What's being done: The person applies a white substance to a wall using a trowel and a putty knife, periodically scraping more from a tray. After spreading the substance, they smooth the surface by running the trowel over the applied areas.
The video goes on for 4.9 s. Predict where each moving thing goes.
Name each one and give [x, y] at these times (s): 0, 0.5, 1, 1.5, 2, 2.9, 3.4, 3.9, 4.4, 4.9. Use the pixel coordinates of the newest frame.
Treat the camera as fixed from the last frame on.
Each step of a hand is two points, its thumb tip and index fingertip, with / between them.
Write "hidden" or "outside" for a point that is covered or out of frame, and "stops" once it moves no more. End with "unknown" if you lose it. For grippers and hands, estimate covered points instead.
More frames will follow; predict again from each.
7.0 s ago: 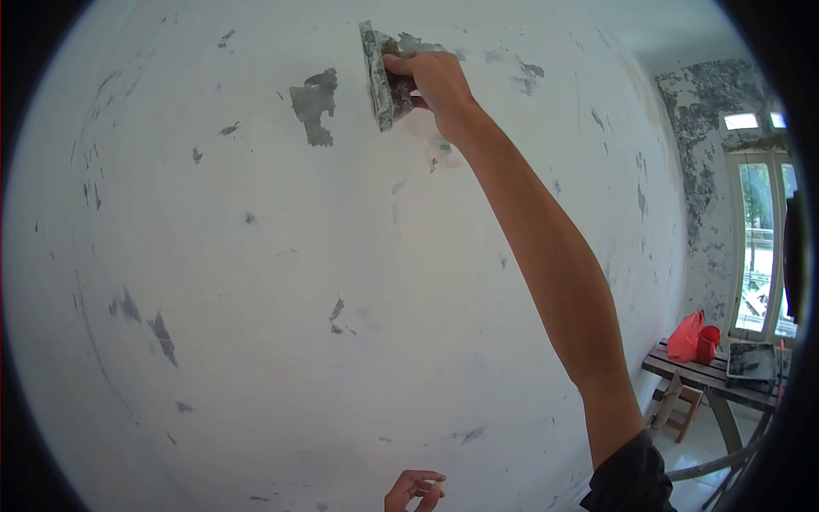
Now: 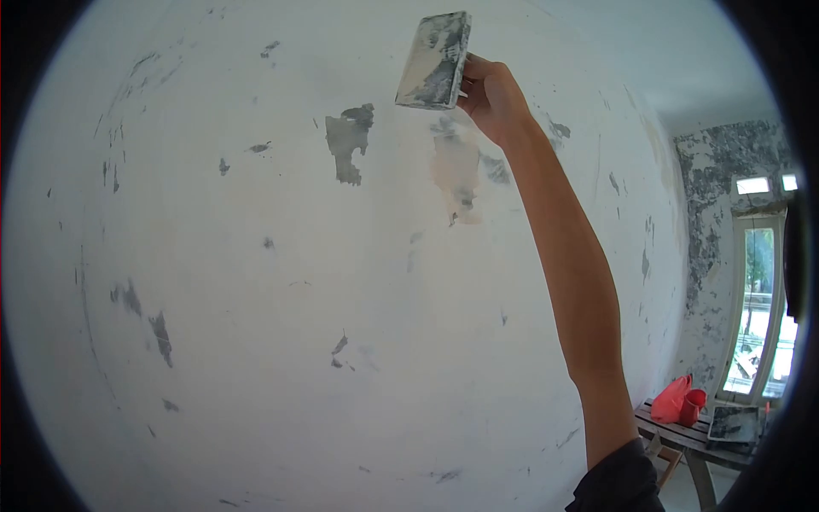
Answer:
rectangular plastering trowel: hidden [514, 499] outside [683, 472] [710, 441] [712, 432] [725, 420] [713, 430] [701, 446] [677, 481]
dark-handled putty knife: hidden hidden [734, 412] [730, 415] [730, 404] [738, 395] [737, 412] [738, 405] [729, 428] [727, 430]

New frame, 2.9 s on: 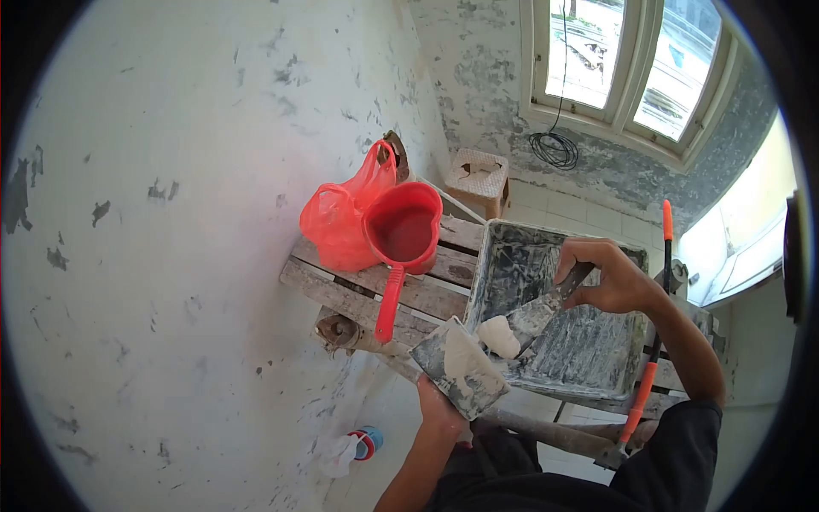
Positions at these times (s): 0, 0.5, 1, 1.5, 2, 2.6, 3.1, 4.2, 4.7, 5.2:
rectangular plastering trowel: [458, 367] [488, 371] [443, 392] [414, 419] outside outside outside hidden outside hidden
dark-handled putty knife: [537, 311] [542, 343] [549, 324] [542, 314] [538, 308] [538, 308] [538, 308] hidden hidden outside
left hand: [428, 359]/[453, 341] [461, 356]/[492, 339] [415, 379]/[441, 362] [384, 408]/[406, 392] outside/[328, 495] outside outside unknown
right hand: [568, 309]/[564, 283] [567, 329]/[556, 339] [575, 318]/[565, 345] [560, 315]/[568, 316] [473, 500]/[481, 497] outside outside unknown

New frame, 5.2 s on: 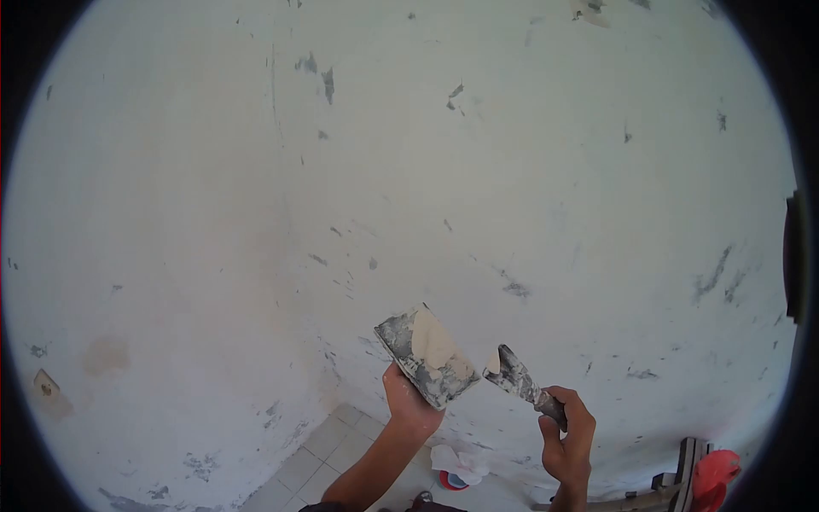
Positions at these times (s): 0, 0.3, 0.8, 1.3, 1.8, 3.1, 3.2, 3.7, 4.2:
rectangular plastering trowel: [426, 356] [419, 347] [435, 360] [431, 318] [445, 86] [421, 170] [418, 177] [414, 189] [407, 192]
dark-handled putty knife: [526, 388] [507, 372] [488, 348] [517, 327] [544, 69] outside outside outside hidden
left hand: [405, 350]/[424, 329] [398, 348]/[417, 327] [411, 355]/[435, 343] [408, 307]/[440, 287] [406, 74]/[435, 48] [399, 158]/[419, 136] [396, 165]/[416, 143] [392, 174]/[415, 151] [384, 178]/[402, 155]
right hand: [542, 419]/[547, 392] [538, 391]/[532, 367] [500, 363]/[502, 348] [516, 365]/[518, 339] [556, 86]/[558, 84] outside unknown

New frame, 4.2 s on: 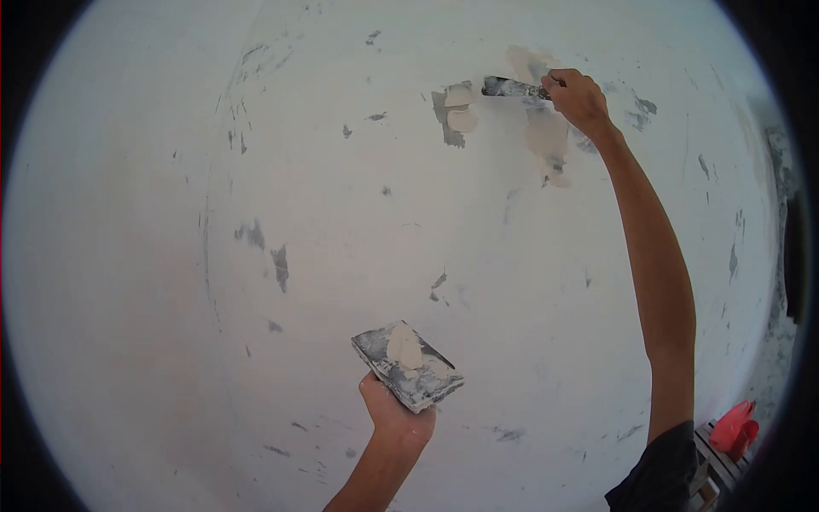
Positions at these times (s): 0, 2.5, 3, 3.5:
rectangular plastering trowel: [407, 366] hidden [485, 459] outside
dark-handled putty knife: [518, 88] hidden [551, 462] outside

